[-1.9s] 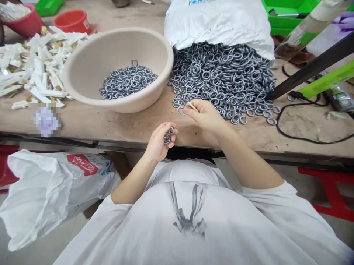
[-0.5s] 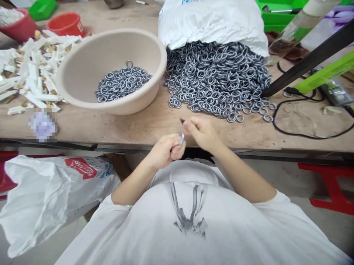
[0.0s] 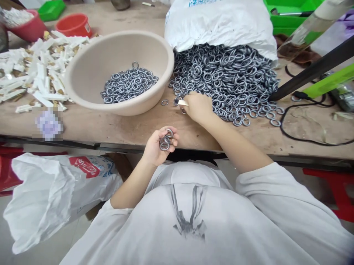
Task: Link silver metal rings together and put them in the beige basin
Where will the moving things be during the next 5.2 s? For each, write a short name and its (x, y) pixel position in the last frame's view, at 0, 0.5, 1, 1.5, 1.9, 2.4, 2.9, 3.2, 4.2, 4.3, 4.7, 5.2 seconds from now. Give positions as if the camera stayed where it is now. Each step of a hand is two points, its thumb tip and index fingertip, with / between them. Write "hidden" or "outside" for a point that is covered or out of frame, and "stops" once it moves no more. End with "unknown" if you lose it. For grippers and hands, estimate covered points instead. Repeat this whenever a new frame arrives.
small knife with cream handle: (182, 102) (195, 122) (189, 134) (177, 115) (185, 102) (178, 107) (187, 118) (192, 125) (182, 125) (194, 112) (172, 104) (185, 113)
bunch of silver rings: (165, 141) (172, 139) (180, 136) (171, 142) (165, 138) (167, 141) (170, 136) (171, 134) (174, 138) (175, 144) (164, 141) (168, 137)
left hand: (170, 130)/(174, 130) (186, 122)/(186, 126) (187, 126)/(180, 137) (176, 131)/(171, 144) (170, 131)/(171, 125) (178, 126)/(170, 132) (182, 124)/(181, 118) (181, 125)/(180, 129) (180, 127)/(174, 140) (181, 128)/(175, 142) (169, 127)/(169, 137) (170, 123)/(173, 126)
right hand: (182, 103)/(184, 104) (184, 123)/(175, 125) (186, 138)/(194, 145) (173, 117)/(181, 126) (184, 105)/(186, 103) (179, 109)/(179, 104) (179, 118)/(179, 126) (183, 125)/(182, 123) (182, 123)/(189, 133) (188, 115)/(193, 127) (169, 109)/(171, 106) (175, 113)/(176, 122)

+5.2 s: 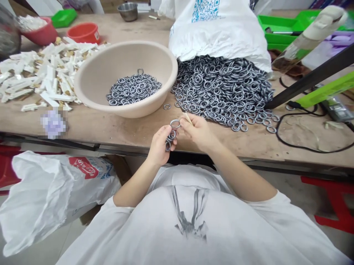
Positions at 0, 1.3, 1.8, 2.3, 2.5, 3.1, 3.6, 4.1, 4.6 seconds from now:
small knife with cream handle: (187, 117) (182, 139) (178, 138) (167, 110) (168, 111) (189, 127) (197, 134) (188, 138) (191, 130)
bunch of silver rings: (170, 139) (175, 143) (170, 143) (162, 143) (160, 143) (180, 143) (181, 144) (178, 144) (178, 149)
silver metal ring: (167, 107) (167, 107) (167, 107) (172, 115) (175, 119) (183, 132) (185, 136) (183, 135) (183, 142)
left hand: (173, 126)/(174, 129) (182, 130)/(176, 142) (176, 131)/(172, 142) (169, 131)/(171, 131) (163, 132)/(165, 133) (189, 130)/(184, 140) (189, 131)/(182, 142) (187, 133)/(179, 142) (187, 137)/(182, 147)
right hand: (178, 116)/(178, 125) (181, 140)/(186, 148) (174, 131)/(189, 142) (166, 113)/(167, 107) (172, 111)/(172, 111) (184, 127)/(182, 130) (193, 136)/(193, 141) (185, 139)/(195, 148) (179, 132)/(185, 138)

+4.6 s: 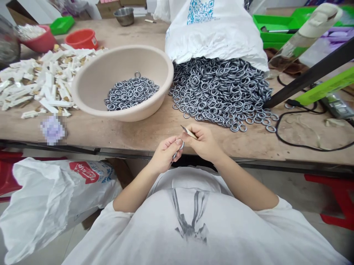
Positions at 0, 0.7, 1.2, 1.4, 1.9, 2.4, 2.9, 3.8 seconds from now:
small knife with cream handle: (189, 132) (186, 110) (182, 130) (183, 130) (196, 126) (189, 117) (189, 114) (194, 123)
bunch of silver rings: (176, 152) (161, 127) (170, 137) (170, 138) (177, 147) (131, 80) hidden hidden
silver metal ring: (181, 145) (165, 116) (176, 123) (177, 125) (183, 140) hidden hidden hidden
left hand: (185, 140)/(181, 150) (168, 111)/(164, 124) (177, 119)/(171, 131) (180, 124)/(173, 136) (185, 133)/(180, 144) (134, 73)/(132, 74) (172, 127)/(174, 127) (181, 128)/(177, 126)
right hand: (177, 136)/(183, 140) (181, 112)/(182, 116) (178, 134)/(189, 140) (179, 129)/(193, 138) (181, 131)/(185, 135) (186, 117)/(187, 116) (191, 116)/(192, 114) (187, 127)/(190, 126)

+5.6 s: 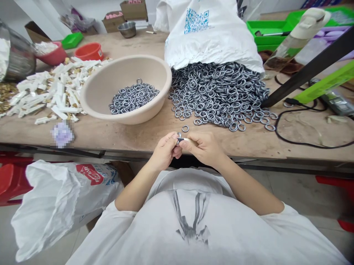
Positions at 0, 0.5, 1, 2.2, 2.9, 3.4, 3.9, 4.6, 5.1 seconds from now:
small knife with cream handle: hidden (190, 123) (186, 126) (188, 128) (194, 126) (188, 133) (188, 132) (183, 139) (189, 128)
bunch of silver rings: (179, 138) (180, 141) (165, 141) (180, 137) (179, 144) (179, 143) (178, 145) (178, 138) (180, 139)
left hand: (180, 135)/(176, 146) (181, 137)/(179, 148) (167, 134)/(168, 135) (180, 132)/(178, 139) (180, 129)/(188, 143) (181, 131)/(180, 142) (185, 131)/(180, 144) (182, 131)/(175, 144) (185, 135)/(179, 148)

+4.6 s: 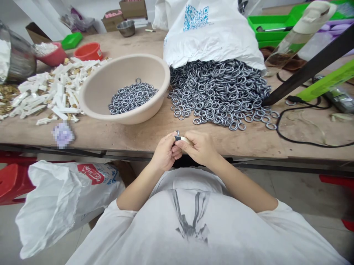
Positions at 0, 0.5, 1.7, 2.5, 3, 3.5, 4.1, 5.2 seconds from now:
small knife with cream handle: (182, 138) (188, 128) (197, 118) (190, 127) (188, 129) (188, 130) (188, 131) (188, 134)
bunch of silver rings: (177, 138) (179, 139) (173, 144) (183, 137) (183, 139) (182, 138) (180, 138) (183, 135)
left hand: (181, 131)/(174, 143) (183, 135)/(178, 148) (179, 135)/(177, 137) (187, 136)/(185, 142) (184, 136)/(182, 141) (181, 134)/(177, 140) (181, 133)/(180, 139) (182, 132)/(181, 139)
right hand: (176, 141)/(191, 148) (186, 129)/(187, 133) (199, 121)/(197, 119) (180, 131)/(184, 133) (180, 132)/(181, 134) (179, 135)/(178, 133) (178, 136)/(177, 134) (176, 141)/(174, 134)

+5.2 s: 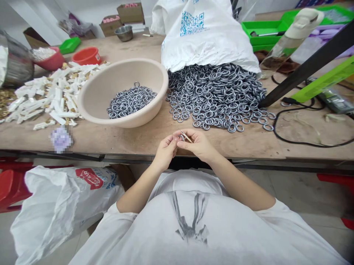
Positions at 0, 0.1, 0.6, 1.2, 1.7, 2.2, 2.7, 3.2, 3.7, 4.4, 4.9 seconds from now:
small knife with cream handle: (187, 137) (187, 137) (187, 137) (192, 130) (191, 131) (191, 130) (192, 123) (183, 115) (193, 133) (183, 142) (189, 122)
bunch of silver rings: (182, 138) (182, 138) (182, 137) (183, 139) (180, 137) (185, 146) (175, 149) (166, 146) (177, 144) (177, 145) (175, 150)
left hand: (181, 135)/(180, 141) (181, 135)/(182, 139) (181, 136)/(183, 136) (185, 137)/(183, 146) (183, 133)/(180, 144) (188, 140)/(182, 151) (182, 140)/(183, 143) (171, 135)/(168, 139) (183, 135)/(179, 143) (182, 132)/(178, 143) (181, 142)/(176, 152)
right hand: (176, 144)/(173, 137) (176, 145)/(173, 136) (176, 143)/(174, 137) (183, 133)/(181, 131) (187, 132)/(187, 137) (187, 132)/(192, 140) (181, 126)/(185, 123) (181, 119)/(182, 120) (179, 140)/(180, 137) (178, 146)/(190, 151) (181, 123)/(186, 125)

